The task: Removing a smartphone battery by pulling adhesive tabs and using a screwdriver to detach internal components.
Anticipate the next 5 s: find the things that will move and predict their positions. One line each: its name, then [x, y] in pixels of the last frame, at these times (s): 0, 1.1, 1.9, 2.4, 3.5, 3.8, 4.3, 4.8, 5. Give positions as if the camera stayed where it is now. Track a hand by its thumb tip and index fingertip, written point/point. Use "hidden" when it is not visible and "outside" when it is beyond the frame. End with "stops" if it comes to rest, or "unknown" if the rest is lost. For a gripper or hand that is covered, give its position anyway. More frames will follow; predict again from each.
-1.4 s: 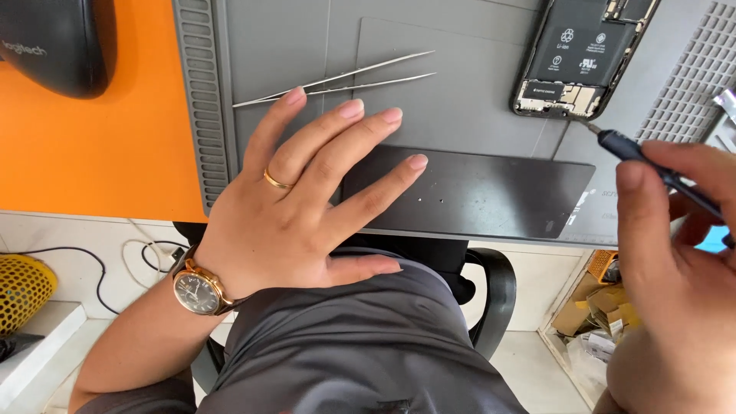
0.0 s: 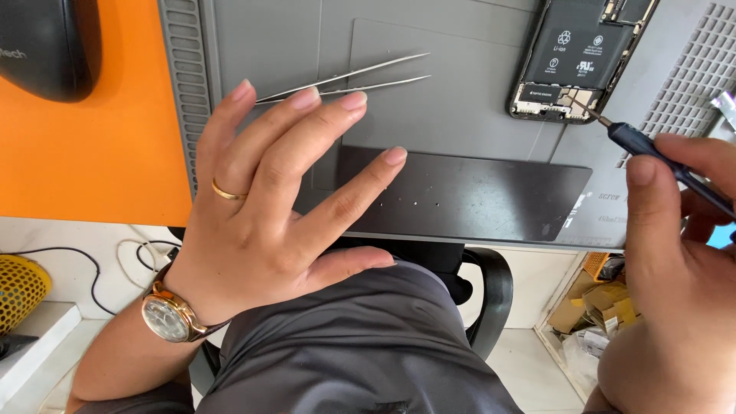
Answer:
dark blue precision screwdriver: [665, 163] [629, 222] [684, 86] [710, 95] outside [729, 110] [720, 127] [693, 161] [715, 150]
left hand: [399, 267]/[400, 152] [435, 253]/[417, 175] [417, 252]/[420, 180] [426, 238]/[433, 177] [567, 42]/[532, 90] [461, 133]/[427, 147] [438, 151]/[442, 155] [360, 166]/[427, 150] [327, 184]/[364, 159]
right hand: [645, 160]/[657, 151] [591, 197]/[633, 195] [724, 82]/[657, 85] [719, 81]/[698, 79] outside/[702, 92] outside/[716, 90] outside/[658, 122] [704, 147]/[683, 141] outside/[701, 136]

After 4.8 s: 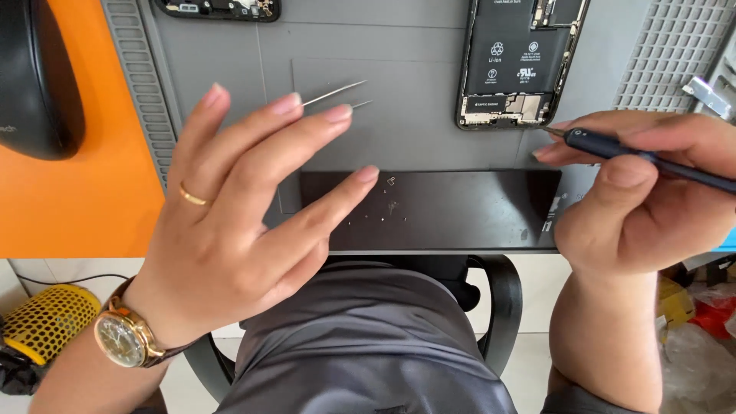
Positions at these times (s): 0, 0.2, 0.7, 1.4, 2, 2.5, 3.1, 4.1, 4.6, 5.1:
dark blue precision screwdriver: [644, 158] [663, 145] [663, 140] [630, 129] [654, 135] [522, 231] [665, 186] hidden hidden hidden
tiny screw: hidden hidden hidden hidden [549, 103] [415, 200] hidden [416, 208] stops
left hand: [306, 194]/[371, 171] [283, 211]/[318, 184] [316, 246]/[306, 191] [314, 269]/[303, 196] [310, 262]/[311, 209] [387, 252]/[375, 210] [423, 263]/[417, 202] [289, 242]/[273, 173] [291, 239]/[273, 175] [286, 242]/[264, 181]
right hand: [644, 145]/[638, 136] [677, 141]/[656, 129] [662, 131]/[649, 124] [615, 140]/[598, 84] [644, 165]/[636, 131] [503, 222]/[515, 210] [648, 173]/[662, 168] unknown

